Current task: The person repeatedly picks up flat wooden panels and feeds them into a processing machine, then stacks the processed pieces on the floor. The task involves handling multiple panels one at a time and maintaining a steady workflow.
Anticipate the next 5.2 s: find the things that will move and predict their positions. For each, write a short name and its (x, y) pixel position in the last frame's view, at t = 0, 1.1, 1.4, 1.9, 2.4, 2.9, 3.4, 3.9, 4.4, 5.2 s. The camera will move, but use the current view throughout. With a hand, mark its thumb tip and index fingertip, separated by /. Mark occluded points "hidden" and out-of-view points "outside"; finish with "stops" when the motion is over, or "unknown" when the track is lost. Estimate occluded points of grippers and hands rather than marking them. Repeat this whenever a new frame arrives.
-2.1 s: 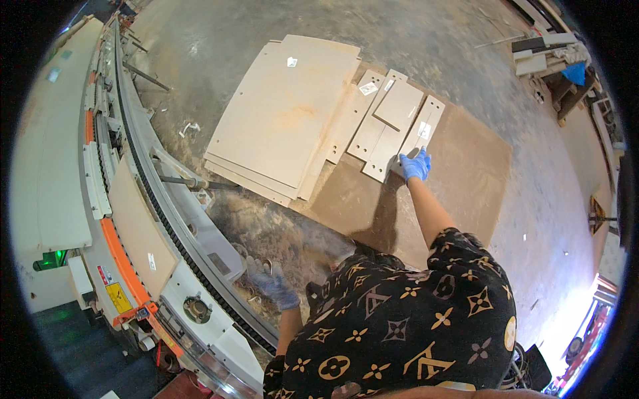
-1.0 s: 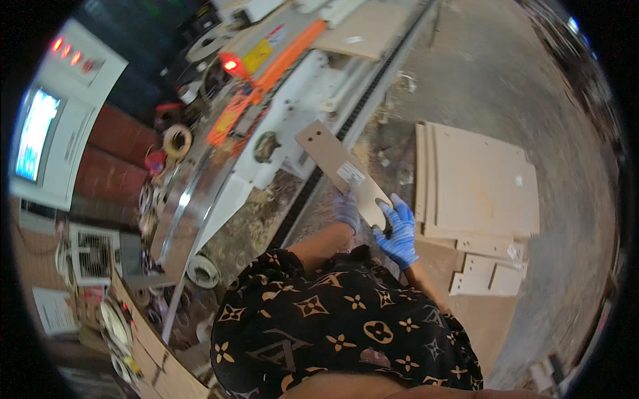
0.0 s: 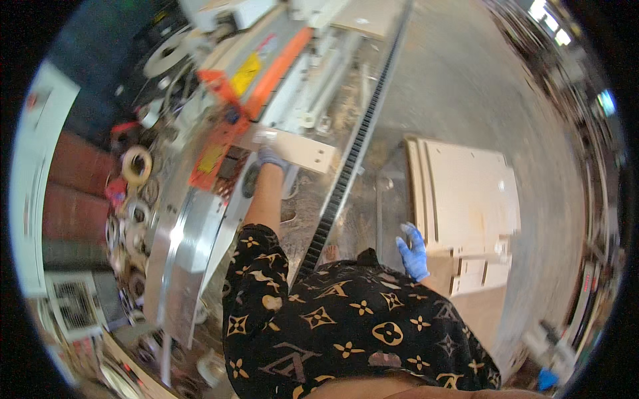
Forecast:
narrow drilled wooden strip: (292, 148) (484, 121) (484, 121) (484, 121) (484, 121) (484, 121) (484, 121) (484, 121) hidden hidden
small rectangular wooden panel: (496, 273) (503, 269) (499, 265) (387, 184) (238, 158) (257, 127) (325, 45) stops
narrow drilled wooden strip: (475, 284) (475, 284) (475, 284) (475, 284) (475, 284) (475, 284) (487, 276) (488, 285) (348, 183) (267, 151)
left hand: (262, 136)/(271, 135) (343, 223)/(337, 208) (399, 241)/(404, 223) (378, 211)/(378, 207) (243, 162)/(245, 167) (252, 132)/(263, 131) (291, 126)/(291, 125) (356, 189)/(348, 175) (359, 188)/(348, 180) (249, 139)/(251, 138)
right hand: (397, 242)/(403, 228) (484, 258)/(493, 276) (475, 271)/(476, 276) (403, 245)/(419, 210) (397, 239)/(400, 227) (417, 245)/(425, 236) (448, 272)/(462, 283) (448, 293)/(458, 297) (390, 248)/(393, 227) (386, 238)/(392, 225)

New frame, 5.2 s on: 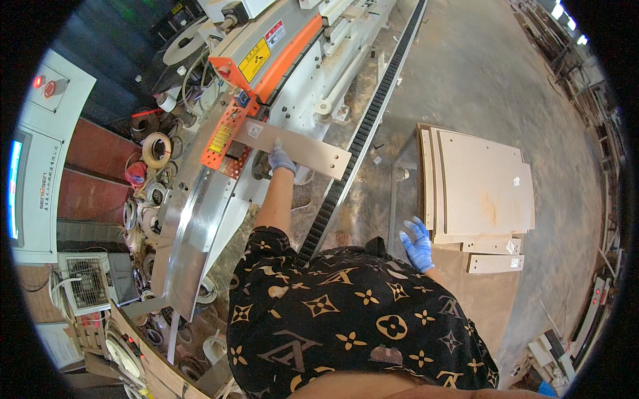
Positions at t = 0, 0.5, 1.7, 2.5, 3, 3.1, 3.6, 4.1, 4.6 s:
narrow drilled wooden strip: (293, 148) (303, 120) (393, 3) stops
narrow drilled wooden strip: (495, 263) (495, 263) (465, 300) (311, 170) (296, 156) (297, 153) (315, 112) (357, 84) (357, 84)
left hand: (275, 137)/(278, 135) (290, 107)/(296, 106) (381, 202)/(382, 198) (295, 158)/(290, 154) (268, 142)/(274, 140) (269, 139)/(274, 139) (286, 96)/(291, 103) (313, 158)/(303, 146) (350, 168)/(345, 154)
right hand: (401, 236)/(407, 224) (415, 246)/(423, 238) (425, 311)/(439, 320) (397, 227)/(404, 212) (401, 230)/(407, 218) (401, 229)/(408, 217) (435, 255)/(444, 253) (453, 263)/(462, 260) (461, 240)/(476, 249)

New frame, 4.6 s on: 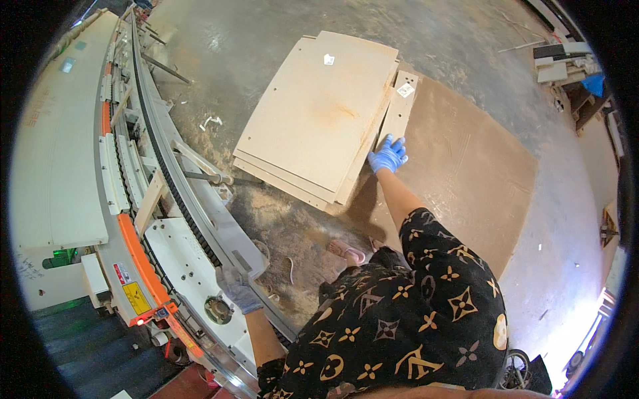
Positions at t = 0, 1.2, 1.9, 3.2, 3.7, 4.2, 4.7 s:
narrow drilled wooden strip: (396, 115) (220, 305) (197, 269) (128, 229) stops
large stained wooden panel: (319, 110) (319, 110) (319, 110) (319, 129) (328, 269) (281, 383) (258, 396)
left hand: (225, 275)/(217, 269) (212, 302)/(215, 295) (187, 274)/(189, 262) (306, 278)/(303, 269) (314, 316)/(305, 310) (319, 388)/(317, 382) (299, 385)/(297, 374)
right hand: (371, 153)/(391, 137) (299, 273)/(283, 263) (339, 233)/(337, 216) (359, 185)/(360, 195) (396, 221)/(383, 219) (285, 311)/(285, 307) (250, 339)/(248, 329)

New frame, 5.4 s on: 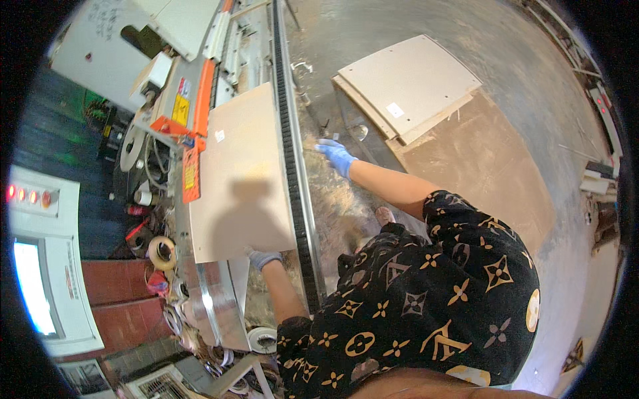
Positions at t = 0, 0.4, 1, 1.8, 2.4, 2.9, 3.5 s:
large stained wooden panel: (240, 178) (238, 81) stops
large grooved wooden panel: (409, 85) (417, 91) (410, 142) (306, 184) (248, 256) (238, 253) (236, 198)
left hand: (243, 238)/(248, 221) (246, 251)/(247, 246) (360, 190)/(360, 190) (275, 277)/(269, 268) (271, 327)/(268, 319) (260, 318)/(265, 308) (244, 271)/(253, 262)
right hand: (316, 146)/(319, 141) (407, 135)/(407, 142) (397, 203)/(394, 207) (376, 205)/(363, 207) (287, 239)/(283, 236) (279, 226)/(276, 227) (298, 170)/(295, 174)

